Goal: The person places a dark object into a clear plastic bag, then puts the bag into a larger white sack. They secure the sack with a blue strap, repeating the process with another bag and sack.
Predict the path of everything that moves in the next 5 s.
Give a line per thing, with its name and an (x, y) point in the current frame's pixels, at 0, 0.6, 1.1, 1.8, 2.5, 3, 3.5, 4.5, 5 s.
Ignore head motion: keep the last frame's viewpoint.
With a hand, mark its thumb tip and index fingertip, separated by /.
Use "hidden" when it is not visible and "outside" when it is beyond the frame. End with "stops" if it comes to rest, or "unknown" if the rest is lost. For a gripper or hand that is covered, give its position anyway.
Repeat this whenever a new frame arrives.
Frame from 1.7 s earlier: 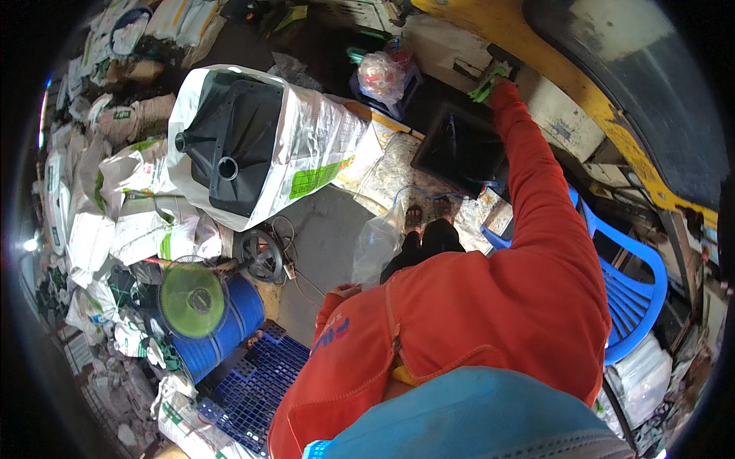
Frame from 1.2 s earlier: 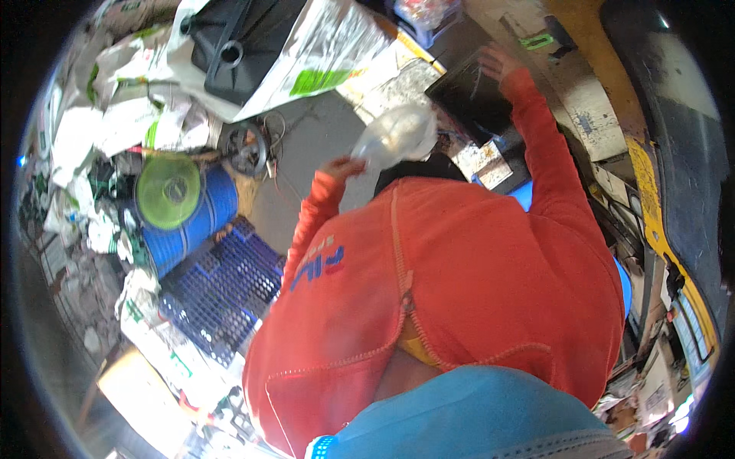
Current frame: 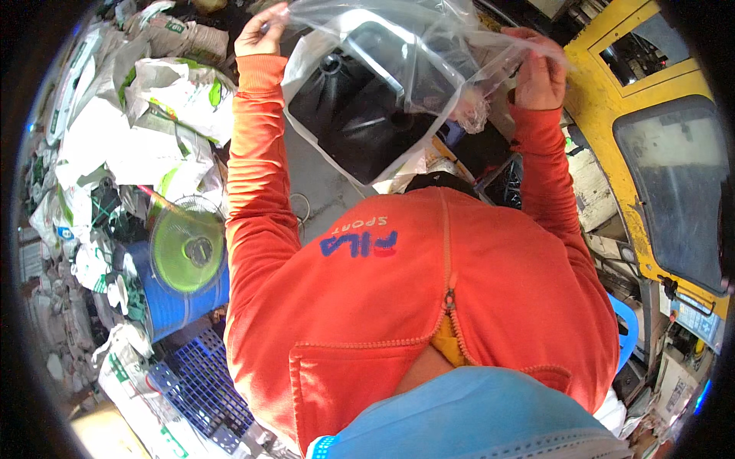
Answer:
clear plastic bag: (408, 57) (407, 16) (394, 145) (375, 134) (394, 117) (371, 104) (379, 105) (382, 100) (372, 93)
white woven sack with green label: (367, 109) (367, 109) (367, 109) (367, 109) (367, 109) (367, 109) (367, 109) (366, 112) (356, 99)
left hand: (283, 19)/(281, 6) outside (292, 49)/(300, 37) (327, 103)/(341, 107) (330, 101)/(337, 105) (309, 73)/(304, 74) (325, 73)/(337, 59) (328, 64)/(326, 62) (338, 103)/(333, 77)
right hand: (536, 54)/(531, 44) (535, 17)/(540, 2) (436, 158)/(429, 150) (522, 65)/(517, 46) (442, 89)/(431, 91) (390, 49)/(388, 41) (394, 37)/(398, 24) (447, 128)/(449, 120) (429, 138)/(427, 107)

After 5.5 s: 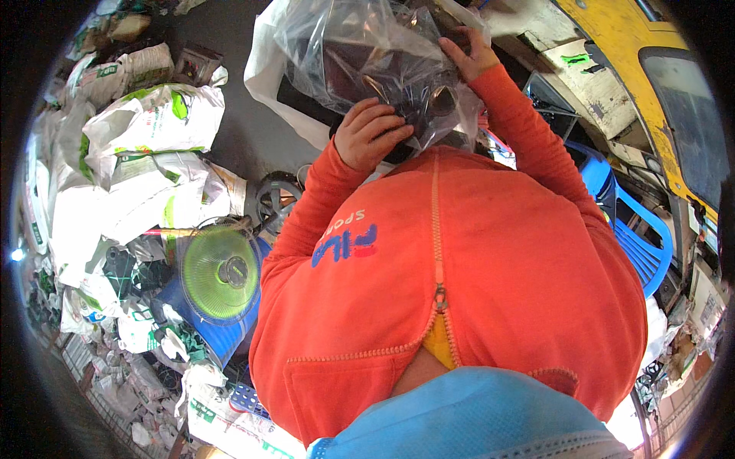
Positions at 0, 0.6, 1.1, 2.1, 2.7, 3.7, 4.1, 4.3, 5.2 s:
clear plastic bag: (379, 63) (387, 75) (383, 74) (380, 66) (381, 77) (390, 78) (385, 77) stops
white woven sack with green label: (356, 69) (356, 69) (352, 76) (363, 78) (363, 83) (365, 86) (369, 75) stops
left hand: (393, 138)/(409, 129) (395, 145)/(407, 135) (393, 145)/(405, 135) (421, 127)/(388, 86) (416, 127)/(385, 88) (413, 120)/(375, 86) (330, 127)/(331, 116) (283, 34)/(276, 41) (293, 25)/(289, 22)
right hand: (447, 43)/(458, 30) (444, 48)/(453, 42) (457, 53)/(462, 42) (484, 92)/(467, 67) (471, 144)/(457, 139) (425, 109)/(414, 99) (431, 111)/(426, 100) (431, 108)/(421, 91) (478, 92)/(476, 83)

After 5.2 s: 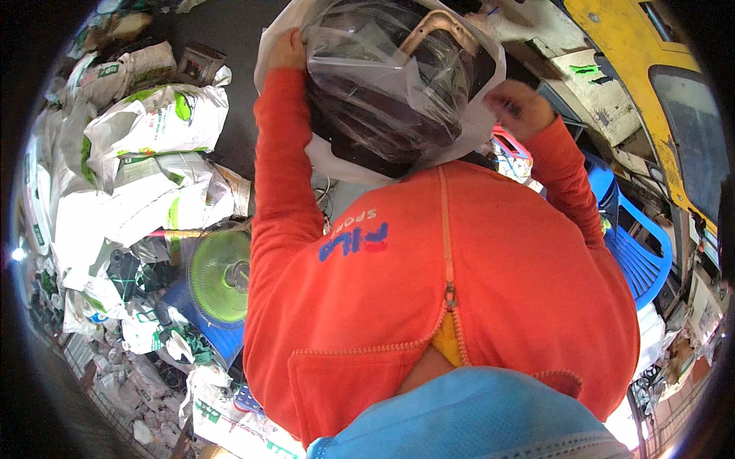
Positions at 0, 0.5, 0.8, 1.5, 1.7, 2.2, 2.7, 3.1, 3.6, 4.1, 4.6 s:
clear plastic bag: (390, 86) (397, 80) (397, 80) (397, 80) (406, 65) (389, 64) (376, 65) (380, 64) (385, 77) (405, 60) (405, 60)
white woven sack with green label: (381, 86) (382, 89) (380, 79) (372, 72) (375, 70) (384, 70) (377, 65) (377, 65) (377, 65) (371, 73) (364, 80)
stack of black molded plastic bases: (388, 92) (381, 92) (384, 83) (377, 74) (384, 74) (377, 75) (378, 73) (380, 71) (384, 77) (387, 77) (353, 63)
left hand: (302, 31)/(298, 27) (302, 143)/(303, 145) (289, 132)/(303, 130) (275, 122)/(289, 119) (275, 122)/(290, 120) (278, 115)/(292, 115) (298, 61)/(272, 52) (332, 48)/(317, 26) (349, 67)/(311, 32) (289, 87)/(254, 60) (440, 87)/(430, 86)
right hand: (491, 110)/(489, 101) outside outside outside (467, 94)/(445, 58) (436, 87)/(400, 63) (429, 91)/(392, 53) (441, 100)/(410, 48) (476, 75)/(517, 43) (472, 81)/(486, 62) (452, 72)/(456, 50)

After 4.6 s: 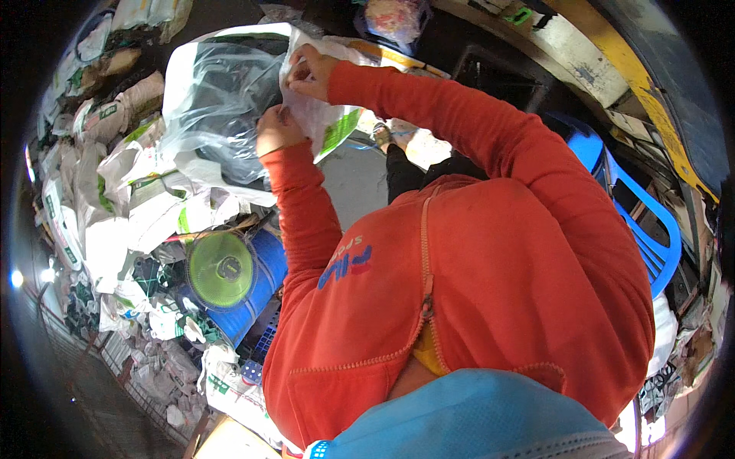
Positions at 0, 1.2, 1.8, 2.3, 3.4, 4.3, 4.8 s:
white woven sack with green label: (258, 109) (264, 113) (260, 111) (264, 112) (271, 117) stops
stack of black molded plastic bases: (230, 109) (246, 114) stops
black pointed tool with green handle: hidden (342, 83) (328, 87) (329, 98) (341, 139) (330, 142) (328, 148)
left hand: (286, 108)/(282, 108) (307, 94)/(304, 96) (311, 90)/(308, 89) (305, 89)/(301, 96) (310, 146)/(300, 149) (309, 145)/(303, 144) (310, 145)/(298, 142)
right hand: (299, 87)/(302, 62) (348, 90)/(345, 82) (327, 93)/(325, 85) (330, 103)/(333, 98) (345, 148)/(344, 138) (333, 151)/(333, 142) (333, 156)/(334, 146)

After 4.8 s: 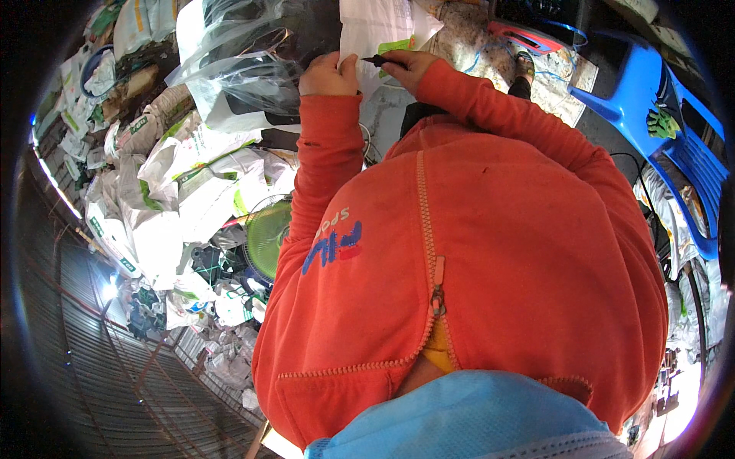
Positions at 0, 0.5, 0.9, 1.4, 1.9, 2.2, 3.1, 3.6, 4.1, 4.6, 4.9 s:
white woven sack with green label: (299, 57) (295, 54) (304, 56) (308, 42) (349, 22) (360, 20) (364, 23) (361, 37) (366, 35) (362, 32) (360, 31)
stack of black molded plastic bases: (273, 57) (273, 57) (273, 57) (286, 39) (269, 67) stops
black pointed tool with green handle: (378, 61) (369, 61) (365, 63) outside (233, 7) (246, 4) (242, 16) (247, 48) (248, 51) (246, 55) (221, 66)
left hand: (354, 57)/(340, 60) (358, 54)/(346, 63) (351, 50)/(343, 61) (348, 95)/(341, 78) (222, 21)/(213, 21) (222, 16)/(219, 19) (212, 17)/(214, 18) (222, 77)/(222, 81) (217, 72)/(221, 74) (211, 72)/(216, 71) (211, 73)/(215, 72)
right hand: (385, 67)/(385, 60) (365, 64)/(365, 59) (367, 69)/(367, 63) outside (227, 14)/(232, 8) (239, 9)/(242, 2) (233, 19)/(234, 12) (250, 53)/(251, 53) (254, 55)/(256, 55) (251, 69)/(253, 69) (219, 79)/(221, 79)

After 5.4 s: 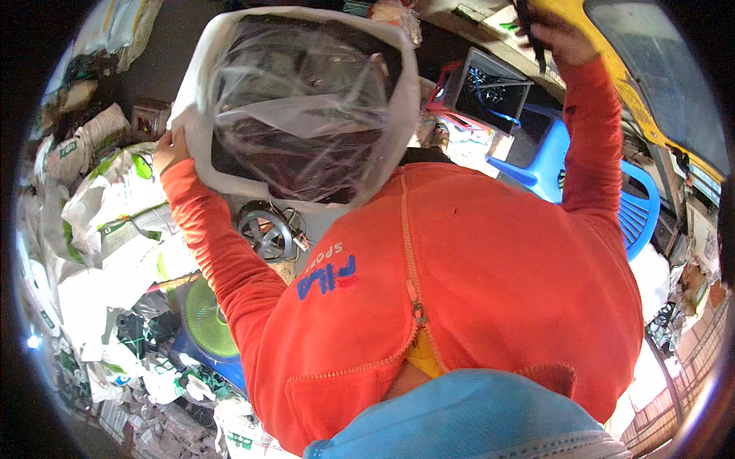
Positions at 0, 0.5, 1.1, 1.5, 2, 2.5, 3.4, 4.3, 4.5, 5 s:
white woven sack with green label: (296, 109) (270, 132) (310, 117) stops
black pointed tool with green handle: (532, 29) (490, 107) hidden hidden hidden hidden hidden hidden hidden hidden
blue plastic strap: hidden hidden (514, 108) (514, 110) (524, 164) (423, 239) (520, 174) (420, 197) (431, 232) (451, 225)
left hand: (182, 127)/(172, 133) (148, 168)/(125, 178) (488, 115)/(501, 104) (540, 134)/(541, 109) (523, 179)/(519, 179) (219, 342)/(219, 345) (244, 289)/(256, 278) (265, 201)/(279, 195) (289, 195)/(302, 197) (293, 238)/(308, 231)
right hand: (529, 28)/(514, 12) (487, 100)/(490, 97) (495, 123)/(491, 116) (527, 110)/(522, 108) (535, 156)/(527, 151) (609, 115)/(603, 111) (650, 152)/(646, 129) (589, 218)/(589, 194) (617, 224)/(621, 198) (682, 99)/(681, 76)

